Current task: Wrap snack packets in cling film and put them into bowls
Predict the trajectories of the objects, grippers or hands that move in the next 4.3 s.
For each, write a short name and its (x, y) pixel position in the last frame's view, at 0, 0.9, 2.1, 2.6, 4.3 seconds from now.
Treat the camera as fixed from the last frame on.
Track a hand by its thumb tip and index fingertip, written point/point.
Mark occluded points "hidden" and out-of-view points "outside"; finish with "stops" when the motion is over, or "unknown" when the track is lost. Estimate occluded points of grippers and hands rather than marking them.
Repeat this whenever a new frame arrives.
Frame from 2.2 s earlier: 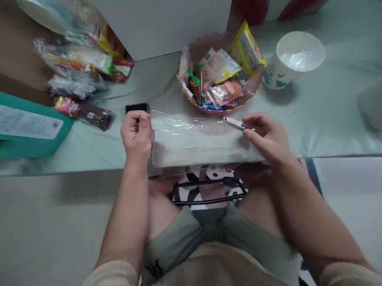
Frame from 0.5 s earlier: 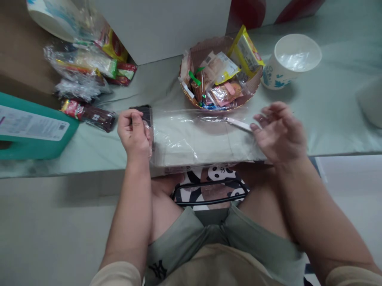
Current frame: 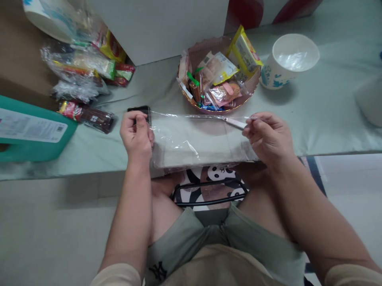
left hand: (141, 113)/(142, 121) (145, 115)/(147, 121) (155, 120)/(155, 125) (159, 121)/(157, 126) (148, 132)/(149, 136)
right hand: (250, 120)/(251, 120) (261, 114)/(259, 115) (233, 145)/(244, 144) (234, 145)/(234, 145) (237, 128)/(239, 130)

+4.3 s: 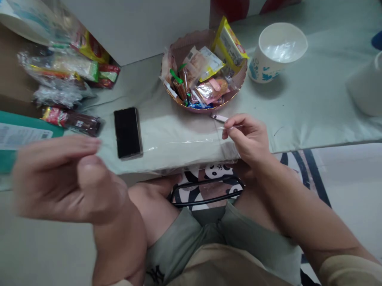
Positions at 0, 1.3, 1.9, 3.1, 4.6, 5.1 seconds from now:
clear cling film sheet: (191, 147) (199, 139) (199, 138) (201, 146) (204, 137) (203, 146)
left hand: (115, 138)/(121, 141) (200, 117)/(199, 135) (195, 122)/(193, 133) (204, 137)/(202, 137) (203, 127)/(198, 124) (205, 135)/(200, 137)
right hand: (223, 127)/(226, 129) (206, 132)/(204, 133) (205, 133)/(202, 133) (201, 138)/(200, 143) (203, 133)/(204, 146) (203, 136)/(209, 150)

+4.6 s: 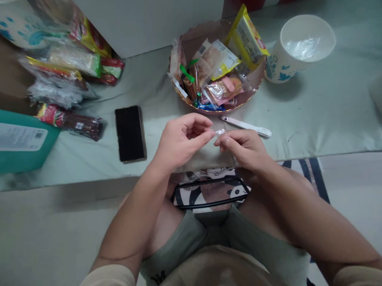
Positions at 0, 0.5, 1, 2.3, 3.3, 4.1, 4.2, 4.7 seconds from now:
clear cling film sheet: (217, 143) (216, 153) (220, 144) (219, 142) (214, 148) (222, 149) (223, 149) (226, 152)
left hand: (218, 133)/(211, 128) (219, 142)/(212, 143) (216, 137)/(216, 147) (213, 140)/(214, 124) (205, 140)/(204, 144) (217, 140)/(219, 144) (218, 142)/(221, 145) (219, 141)/(221, 147)
right hand: (217, 139)/(216, 152) (216, 141)/(221, 156) (220, 140)/(221, 143) (226, 135)/(230, 144) (218, 142)/(222, 149) (221, 145)/(219, 149) (224, 145)/(223, 151) (222, 146)/(224, 149)

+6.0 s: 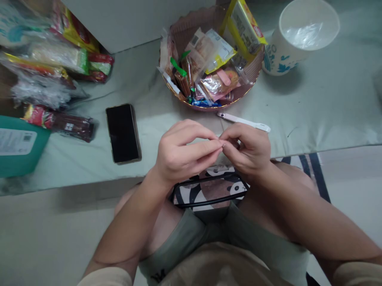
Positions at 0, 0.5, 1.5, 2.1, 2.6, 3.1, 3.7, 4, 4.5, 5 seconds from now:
clear cling film sheet: (222, 151) (219, 148) (211, 149) (215, 152) (211, 151) (209, 149) (212, 149) (218, 144) (202, 132) (216, 117)
left hand: (221, 148)/(224, 150) (215, 144)/(215, 145) (208, 142)/(209, 149) (211, 144)/(213, 149) (205, 140)/(204, 133) (207, 144)/(207, 151) (203, 152)/(203, 149) (177, 158)/(175, 161) (147, 112)/(134, 107) (162, 109)/(154, 113)
right hand: (216, 143)/(218, 147) (215, 142)/(217, 147) (211, 142)/(215, 148) (211, 143)/(215, 150) (211, 144)/(217, 154) (210, 139)/(211, 154) (238, 112)/(218, 134) (296, 83)/(255, 113) (250, 109)/(259, 114) unknown

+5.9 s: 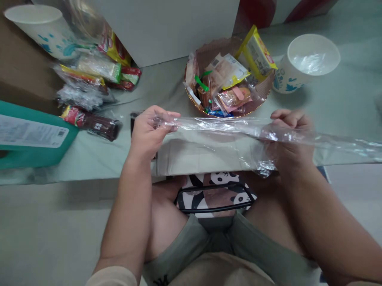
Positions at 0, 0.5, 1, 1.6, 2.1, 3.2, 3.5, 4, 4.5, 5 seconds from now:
clear cling film sheet: (236, 139) (235, 137) (231, 142) (230, 140) (216, 144) (202, 154) (191, 134) (217, 120) (218, 127) (209, 151)
left hand: (182, 123)/(168, 122) (175, 124)/(157, 120) (176, 123)/(174, 122) (174, 118)/(171, 124) (159, 109)/(171, 120) (174, 145)/(175, 122) (133, 133)/(158, 102) (208, 140)/(210, 134) (196, 127)/(199, 125) (185, 118)/(192, 136)
right hand: (268, 121)/(287, 132) (272, 124)/(294, 128) (272, 116)/(268, 118) (283, 116)/(290, 115) (289, 114)/(277, 127) (231, 161)/(236, 126) (205, 156)/(212, 154) (219, 131)/(231, 131) (230, 129)/(229, 129) (238, 129)/(238, 135)

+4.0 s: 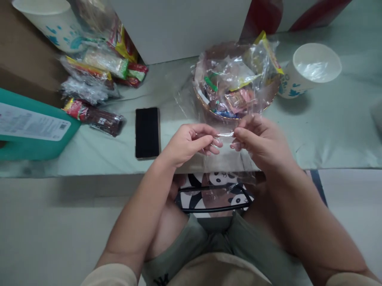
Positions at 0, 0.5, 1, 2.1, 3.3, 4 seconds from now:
clear cling film sheet: (226, 119) (225, 126) (216, 149) (215, 139) (213, 143) (219, 143)
left hand: (217, 139)/(217, 133) (204, 125)/(207, 124) (195, 115)/(200, 134) (206, 131)/(205, 126) (206, 143)/(216, 134) (216, 151)/(221, 129)
right hand: (228, 130)/(239, 131) (237, 129)/(236, 129) (244, 129)/(244, 135) (229, 131)/(229, 129) (217, 163)/(217, 162) (221, 146)/(230, 141)

